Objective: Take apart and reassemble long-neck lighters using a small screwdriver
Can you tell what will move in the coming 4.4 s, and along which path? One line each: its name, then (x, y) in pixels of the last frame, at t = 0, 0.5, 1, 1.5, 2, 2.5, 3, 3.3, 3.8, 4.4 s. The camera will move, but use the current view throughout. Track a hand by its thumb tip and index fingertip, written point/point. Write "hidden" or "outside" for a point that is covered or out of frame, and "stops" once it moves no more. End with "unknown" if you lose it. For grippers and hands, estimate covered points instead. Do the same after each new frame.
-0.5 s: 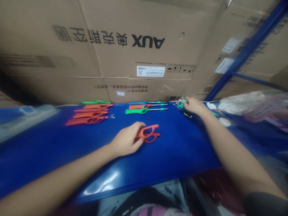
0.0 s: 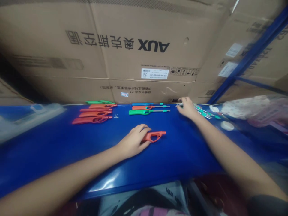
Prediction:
orange lighter casing: (153, 137) (134, 140) (101, 104) stops
green long-neck lighter: (141, 112) (146, 121) (146, 134) (150, 136) (152, 135) (151, 129) (144, 128) (149, 131) (145, 128) (140, 122)
lighter neck with inner mechanism: hidden hidden hidden hidden hidden hidden (162, 131) (162, 127) (165, 116) (156, 134)
left hand: (150, 141)/(153, 132) (124, 142)/(133, 138) (98, 108)/(101, 103) (146, 141)/(146, 136) (151, 141)/(152, 133) (148, 130)/(148, 126) (143, 123)/(141, 121) (149, 137)/(148, 128) (147, 132)/(147, 127) (149, 126)/(148, 124)
right hand: (177, 106)/(177, 101) (152, 124)/(153, 123) (149, 139)/(152, 130) (149, 143)/(154, 134) (151, 144)/(154, 131) (151, 130)/(153, 123) (153, 130)/(157, 134) (155, 127)/(158, 131) (162, 113)/(165, 119) (150, 135)/(153, 140)

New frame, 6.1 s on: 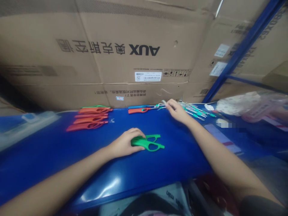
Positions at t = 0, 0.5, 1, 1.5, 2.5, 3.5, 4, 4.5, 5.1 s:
green long-neck lighter: (146, 143) (148, 145) (150, 144) (145, 143) (140, 140) (139, 143) (108, 122) (95, 114) (92, 115)
orange long-neck lighter: (139, 110) (139, 110) (139, 110) (144, 123) (145, 126) (145, 126) (145, 127) (145, 127) (150, 135)
lighter neck with inner mechanism: (171, 106) (186, 105) hidden hidden hidden hidden hidden hidden hidden
left hand: (145, 149)/(147, 140) (146, 146)/(145, 142) (145, 148)/(148, 140) (141, 148)/(141, 142) (130, 145)/(138, 140) (130, 150)/(137, 141) (99, 128)/(103, 123) (96, 117)/(98, 110) (144, 137)/(144, 134)
right hand: (165, 105)/(166, 109) (183, 104)/(182, 104) (149, 117)/(145, 111) (149, 126)/(150, 126) (147, 145)/(147, 139) (146, 148)/(147, 141) (150, 130)/(150, 126) (152, 130)/(152, 126) (155, 138)/(155, 133)

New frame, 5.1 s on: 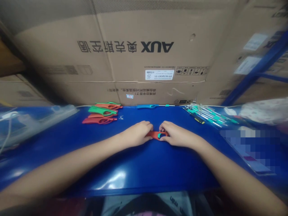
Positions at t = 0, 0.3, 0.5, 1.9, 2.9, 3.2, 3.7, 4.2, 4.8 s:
orange long-neck lighter: (157, 136) (158, 137) (158, 138) (153, 130) (149, 132) (146, 131) (140, 125) (143, 128) (145, 128)
lighter neck with inner mechanism: hidden hidden hidden hidden (164, 129) (163, 125) (166, 121) (159, 133) (160, 133)
left hand: (150, 137)/(151, 134) (150, 137)/(152, 134) (151, 138)/(153, 136) (150, 134)/(150, 131) (151, 139)/(144, 137) (150, 135)/(145, 134) (146, 126)/(143, 125) (147, 130)/(147, 126) (150, 136)/(149, 126)
right hand: (161, 139)/(161, 134) (163, 141)/(164, 137) (163, 142)/(167, 138) (157, 137)/(161, 129) (155, 131)/(162, 136) (156, 126)/(161, 133) (162, 124)/(166, 131) (153, 135)/(152, 138) (158, 132)/(155, 132)

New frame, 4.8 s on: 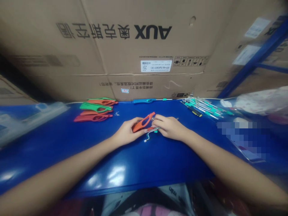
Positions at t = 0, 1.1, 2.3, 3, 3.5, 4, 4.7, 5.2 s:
orange long-neck lighter: (143, 124) (149, 132) hidden (92, 114) stops
blue long-neck lighter: (144, 101) (144, 101) (142, 123) (145, 140) (145, 141) (145, 138) (149, 142) (150, 140)
lighter neck with inner mechanism: (158, 128) (199, 98) hidden hidden hidden hidden hidden hidden
left hand: (148, 132)/(146, 121) (146, 137)/(150, 127) unknown
right hand: (156, 127)/(153, 128) (194, 97)/(197, 95) (149, 129)/(151, 128) (150, 147)/(149, 138) (150, 148)/(149, 139) (146, 143)/(145, 136) (149, 149)/(150, 140) (148, 146)/(152, 139)

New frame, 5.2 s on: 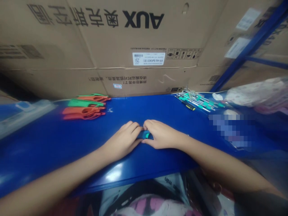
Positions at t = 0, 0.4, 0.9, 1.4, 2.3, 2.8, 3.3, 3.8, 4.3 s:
blue long-neck lighter: (145, 135) (145, 128) (134, 124) (125, 121) (130, 122) (130, 124) (134, 127) (125, 121) (123, 119)
lighter neck with inner mechanism: hidden hidden (151, 125) (153, 125) (151, 123) (151, 124) (149, 127) (171, 101) (150, 132)
left hand: (142, 139)/(144, 132) (141, 133)/(142, 129) (130, 120)/(131, 120) (128, 117)/(124, 119) (128, 133)/(129, 126) (140, 137)/(136, 123) (145, 141)/(142, 127) (133, 127)/(131, 121) (134, 123)/(134, 122)
right hand: (142, 142)/(146, 134) (143, 137)/(147, 124) (145, 130)/(149, 127) (145, 127)/(147, 127) (145, 124)/(145, 125) (146, 125)/(146, 126) (146, 127)/(145, 128) (164, 102)/(164, 107) (146, 134)/(148, 133)

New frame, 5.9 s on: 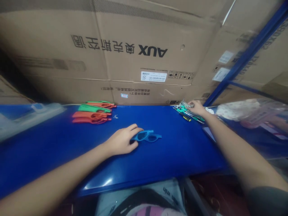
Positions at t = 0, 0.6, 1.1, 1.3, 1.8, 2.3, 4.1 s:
left hand: (136, 141)/(144, 132) (142, 138)/(144, 128) (141, 141)/(143, 129) (140, 140)/(143, 129) stops

